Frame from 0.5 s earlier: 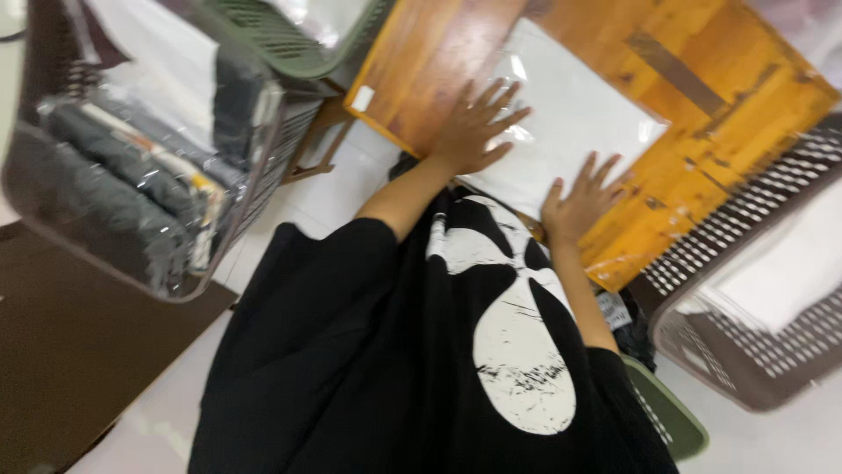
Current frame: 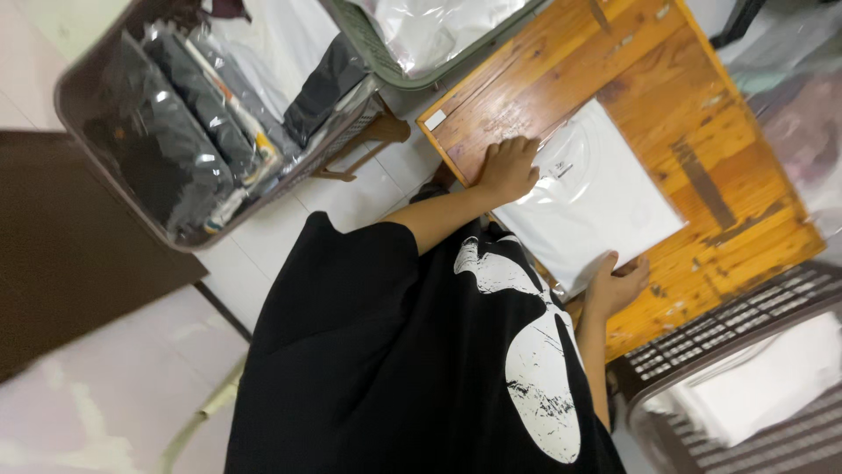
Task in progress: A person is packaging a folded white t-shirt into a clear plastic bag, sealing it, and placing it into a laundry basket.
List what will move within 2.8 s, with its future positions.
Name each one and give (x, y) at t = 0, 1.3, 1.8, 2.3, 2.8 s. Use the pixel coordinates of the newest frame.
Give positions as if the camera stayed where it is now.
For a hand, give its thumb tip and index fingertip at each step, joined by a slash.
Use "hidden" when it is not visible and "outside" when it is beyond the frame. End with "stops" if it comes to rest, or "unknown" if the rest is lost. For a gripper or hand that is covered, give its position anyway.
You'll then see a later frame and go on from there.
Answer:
bagged folded white t-shirt: (589, 198) (299, 149) (131, 164) (118, 152) (124, 148)
left hand: (536, 172)/(539, 145) (250, 195)/(245, 182) (86, 202)/(73, 194) (115, 163)/(83, 155) (135, 156)/(102, 144)
right hand: (611, 255)/(638, 259) (383, 97)/(380, 62) (166, 104)/(161, 76) (118, 137)/(83, 88) (127, 139)/(99, 98)

